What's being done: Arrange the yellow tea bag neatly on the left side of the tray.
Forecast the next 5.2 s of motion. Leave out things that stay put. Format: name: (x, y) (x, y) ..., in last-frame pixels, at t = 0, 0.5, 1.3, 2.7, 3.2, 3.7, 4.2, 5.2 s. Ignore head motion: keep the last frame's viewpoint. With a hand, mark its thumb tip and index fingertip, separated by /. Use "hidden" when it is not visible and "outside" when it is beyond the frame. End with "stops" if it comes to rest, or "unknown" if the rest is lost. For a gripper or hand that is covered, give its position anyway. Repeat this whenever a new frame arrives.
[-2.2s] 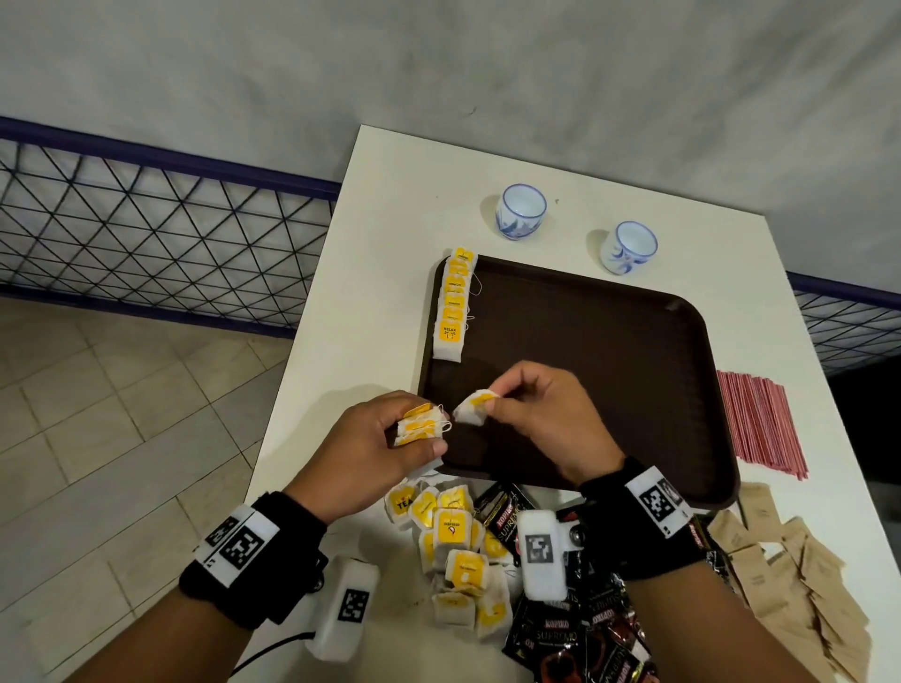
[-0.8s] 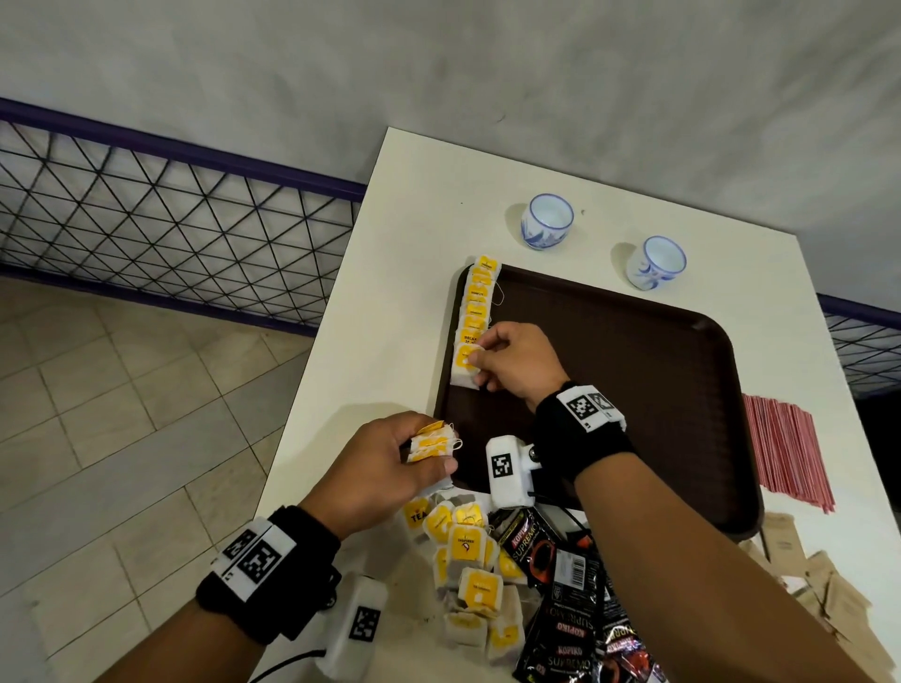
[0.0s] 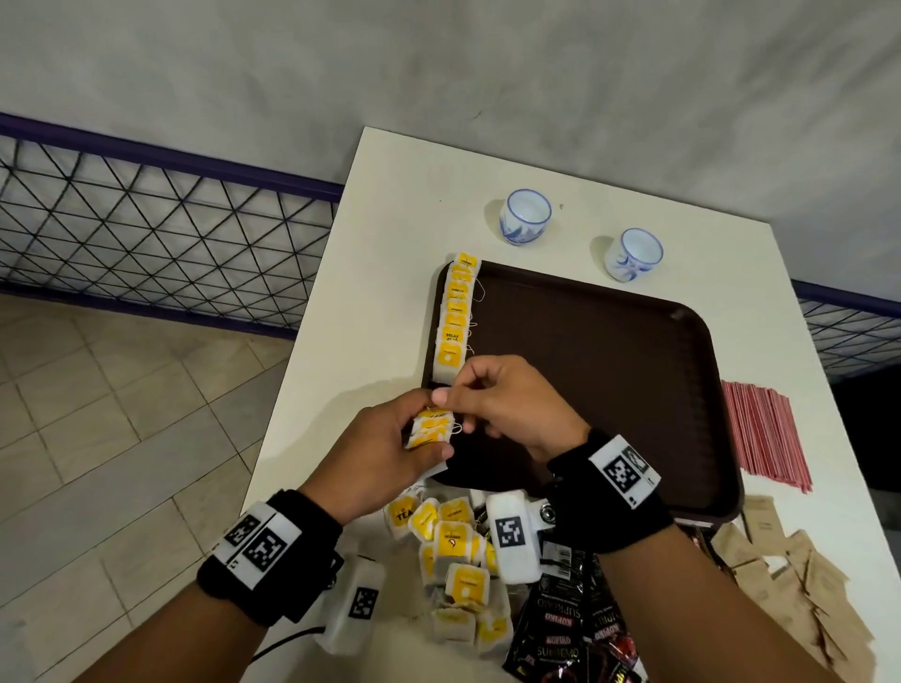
bunch of yellow tea bags: (431, 428) (436, 441) (430, 429) (415, 435) (415, 421) (419, 430) (412, 417) (398, 414)
yellow tea bag: hidden (445, 429) (456, 400) (443, 372) stops
yellow tea bag: hidden hidden hidden hidden hidden (453, 429) (445, 423) (484, 389)
left hand: (452, 447)/(454, 403) (461, 461)/(463, 389) (450, 446)/(456, 422) (434, 455)/(442, 426) (438, 436)/(430, 414) (441, 440)/(452, 413) (440, 432)/(448, 388) (413, 426)/(412, 415)
right hand: (435, 393)/(453, 401) (445, 425)/(445, 416) (460, 398)/(462, 389) (449, 371)/(458, 361) (457, 392)/(455, 394) (457, 411)/(438, 409) (449, 424)/(441, 404) (488, 382)/(497, 376)

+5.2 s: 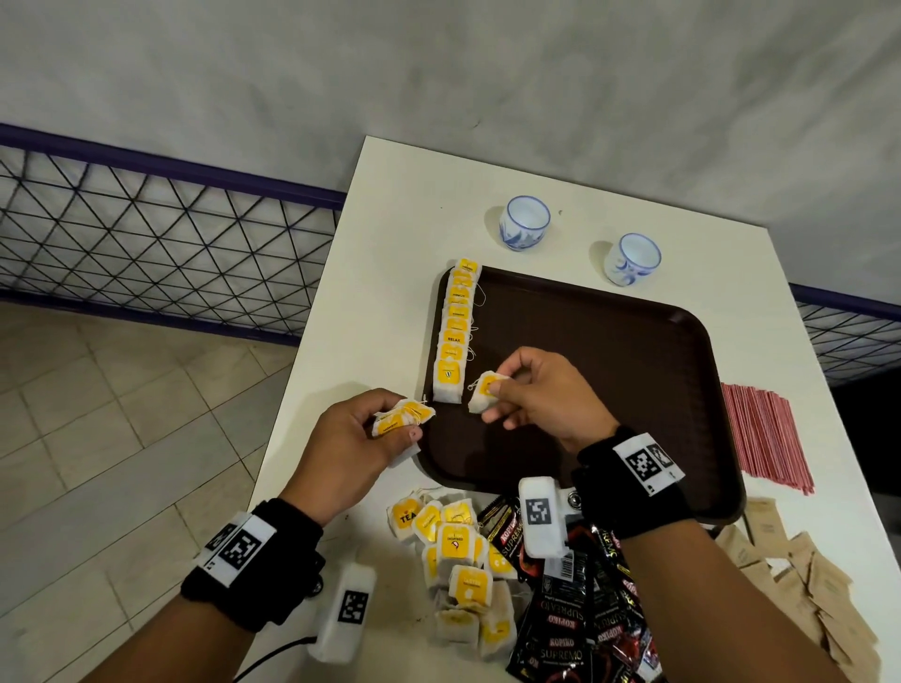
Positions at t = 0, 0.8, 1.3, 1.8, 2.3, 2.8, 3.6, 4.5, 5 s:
bunch of yellow tea bags: (401, 417) (406, 424) (412, 420) (418, 422) (402, 424) (401, 429) (408, 434) (422, 442) hidden
yellow tea bag: (486, 391) (446, 395) (447, 389) (446, 387) (446, 387) (446, 387) hidden hidden hidden
yellow tea bag: hidden hidden hidden (439, 403) (468, 380) (453, 414) (443, 405) (443, 400) hidden
yellow tea bag: hidden hidden hidden hidden hidden hidden hidden (434, 438) (451, 412)
left hand: (416, 429)/(416, 418) (422, 439)/(424, 424) (427, 439)/(425, 423) (442, 435)/(441, 411) (426, 431)/(426, 410) (424, 436)/(423, 420) (430, 443)/(427, 428) (450, 465)/(448, 404) (413, 429)/(416, 426)
right hand: (490, 385)/(499, 379) (448, 391)/(456, 385) (447, 384)/(457, 377) (449, 405)/(453, 402) (474, 387)/(479, 387) (465, 409)/(468, 404) (456, 401)/(456, 400) (440, 432)/(445, 428) (461, 407)/(465, 406)

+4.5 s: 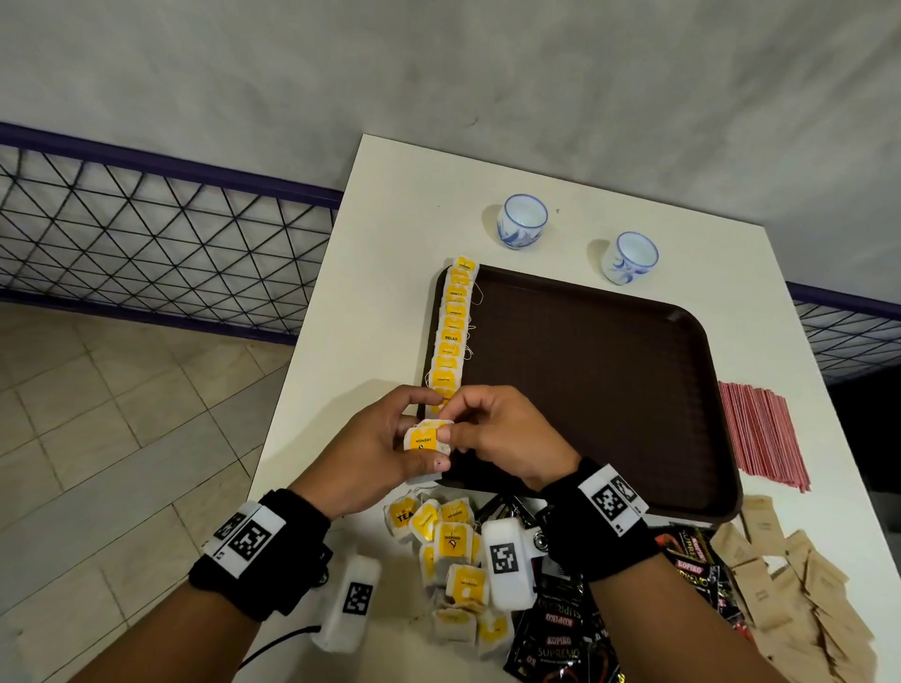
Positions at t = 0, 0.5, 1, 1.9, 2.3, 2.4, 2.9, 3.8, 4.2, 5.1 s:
yellow tea bag: (431, 437) (448, 411) (443, 425) hidden hidden hidden (440, 417) hidden hidden hidden
yellow tea bag: hidden (388, 421) (394, 433) (412, 435) (433, 426) (431, 426) (453, 440) (441, 427) stops
yellow tea bag: hidden hidden hidden hidden hidden hidden hidden (384, 447) (398, 442) (416, 402)
left hand: (447, 464)/(445, 403) (411, 428)/(413, 425) (416, 442)/(417, 437) (434, 455)/(431, 415) (437, 453)/(435, 427) (436, 453)/(433, 433) (389, 443)/(392, 431) (395, 422)/(408, 423) (405, 377)/(421, 411) (416, 422)/(423, 421)
right hand: (438, 431)/(442, 427) (458, 406)/(462, 405) (451, 418)/(454, 416) (425, 427)/(427, 415) (443, 415)/(450, 414) (445, 417)/(451, 416) (463, 428)/(467, 428) (415, 440)/(417, 419) (400, 447)/(400, 428) (417, 398)/(421, 397)

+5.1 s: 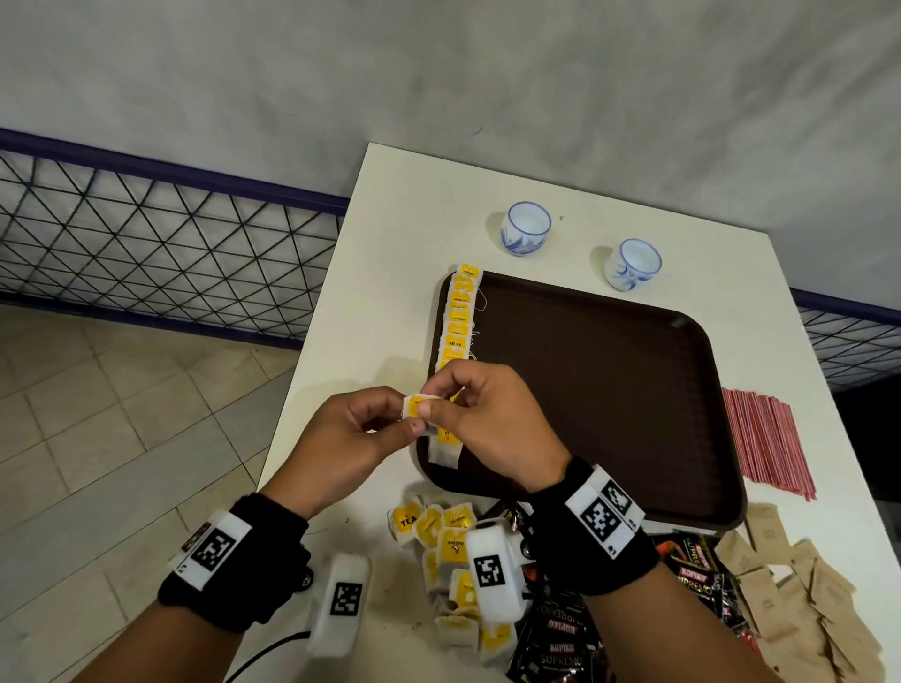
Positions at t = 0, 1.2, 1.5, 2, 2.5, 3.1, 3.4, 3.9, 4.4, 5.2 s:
yellow tea bag: (420, 407) (501, 293) (495, 282) (494, 280) stops
bunch of yellow tea bags: (442, 532) (442, 532) (442, 532) (442, 532) (449, 536) (461, 567) (462, 559) (442, 501) (439, 451) (435, 441)
yellow tea bag: hidden hidden hidden hidden hidden hidden hidden (436, 497) (458, 418) (464, 407)
left hand: (420, 426)/(427, 426) (420, 447)/(418, 437) (420, 447)/(417, 437) (406, 446)/(406, 435) (454, 578)/(437, 500) (486, 584)/(482, 564) (452, 576)/(472, 555) (443, 529)/(460, 507) (460, 456)/(471, 428) (456, 442)/(469, 415)
right hand: (420, 403)/(424, 402) (513, 278)/(506, 276) (507, 272)/(503, 263) (508, 268)/(510, 254) (485, 582)/(484, 546) (486, 602)/(457, 562) (506, 600)/(484, 583) (475, 546)/(469, 485) (465, 440)/(463, 428) (476, 400)/(477, 402)

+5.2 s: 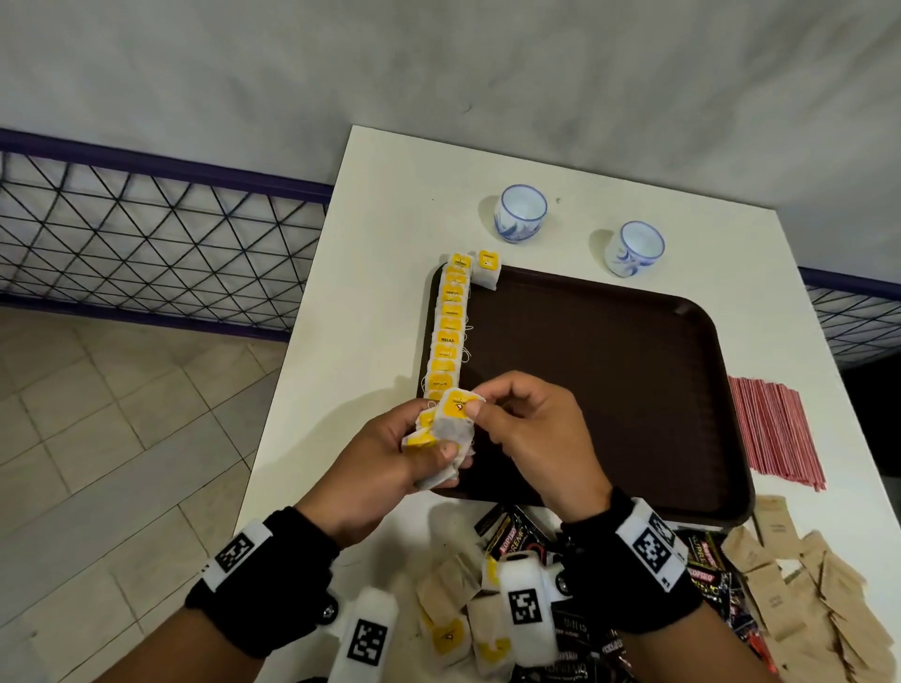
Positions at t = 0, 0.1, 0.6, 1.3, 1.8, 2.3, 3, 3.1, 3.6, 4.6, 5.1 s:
bunch of yellow tea bags: (429, 444) (433, 435) (410, 421) (405, 419) (413, 401) (432, 383) (393, 390) (394, 390) (394, 397) (407, 385) (413, 377)
yellow tea bag: (456, 414) (481, 380) (500, 287) (481, 275) (480, 265) stops
yellow tea bag: hidden hidden hidden hidden hidden (427, 406) (497, 345) (507, 337) (488, 290) (477, 279) (477, 279)
yellow tea bag: hidden hidden hidden hidden hidden hidden hidden hidden hidden (415, 385) (429, 400)
left hand: (450, 448)/(463, 420) (445, 443)/(457, 418) (419, 425)/(428, 396) (419, 428)/(424, 397) (415, 422)/(426, 376) (433, 394)/(455, 366) (395, 404)/(410, 377) (394, 404)/(411, 378) (394, 405)/(409, 380) (404, 397)/(422, 372) (412, 385)/(426, 372)
right hand: (469, 405)/(470, 407) (495, 377)/(499, 379) (511, 289)/(514, 283) (493, 274)/(498, 279) (463, 342)/(471, 346) (432, 415)/(430, 386) (503, 350)/(509, 351) (512, 341)/(520, 339) (498, 293)/(500, 287) (429, 385)/(430, 367) (435, 401)/(450, 394)

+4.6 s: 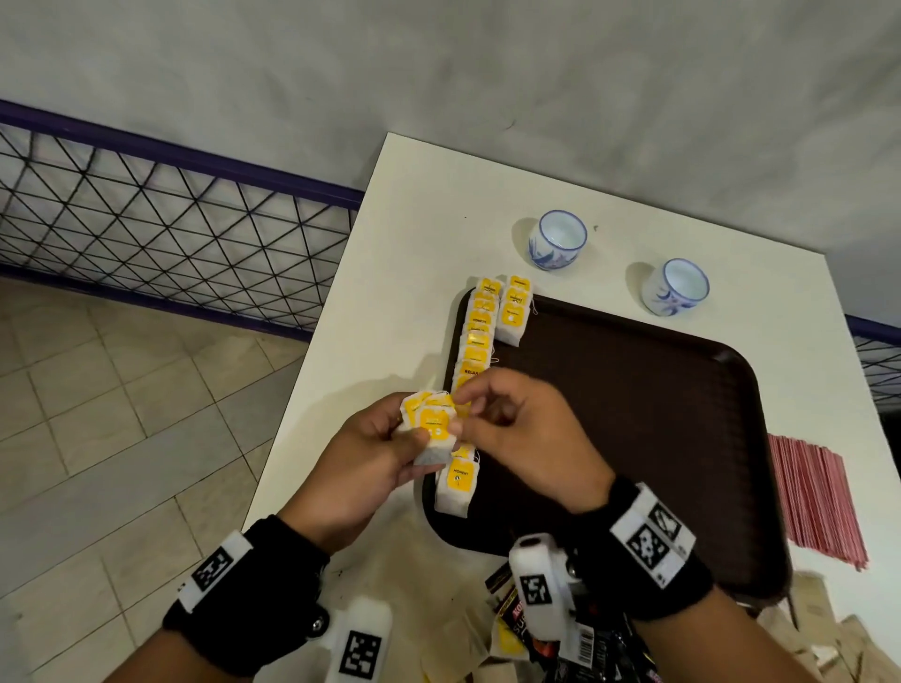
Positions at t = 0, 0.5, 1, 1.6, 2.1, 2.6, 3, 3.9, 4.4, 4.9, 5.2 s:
bunch of yellow tea bags: (425, 418) (433, 413) (416, 409) (414, 416) (413, 419) (426, 419) (430, 422) (424, 431) (420, 432) (428, 435) (435, 437)
yellow tea bag: (436, 428) (452, 448) (465, 444) (520, 354) (507, 336) stops
yellow tea bag: hidden hidden hidden hidden hidden (440, 417) (460, 432) (525, 391) (504, 355) (503, 351) (500, 345)
left hand: (422, 434)/(443, 409) (432, 424)/(448, 410) (424, 423)/(435, 406) (424, 425)/(433, 410) (415, 428)/(427, 411) (419, 423)/(440, 410) (436, 434)/(453, 421) (430, 433)/(442, 423) (425, 437)/(437, 426) (436, 437)/(444, 423) (440, 443)/(449, 431)
right hand: (451, 426)/(454, 407) (456, 444)/(472, 439) (470, 439)/(482, 433) (527, 355)/(532, 348) (509, 337)/(522, 329) (460, 401)/(463, 383) (461, 433)/(468, 422) (531, 386)/(542, 383) (510, 354)/(521, 345) (507, 349)/(519, 338) (482, 380)/(488, 365)

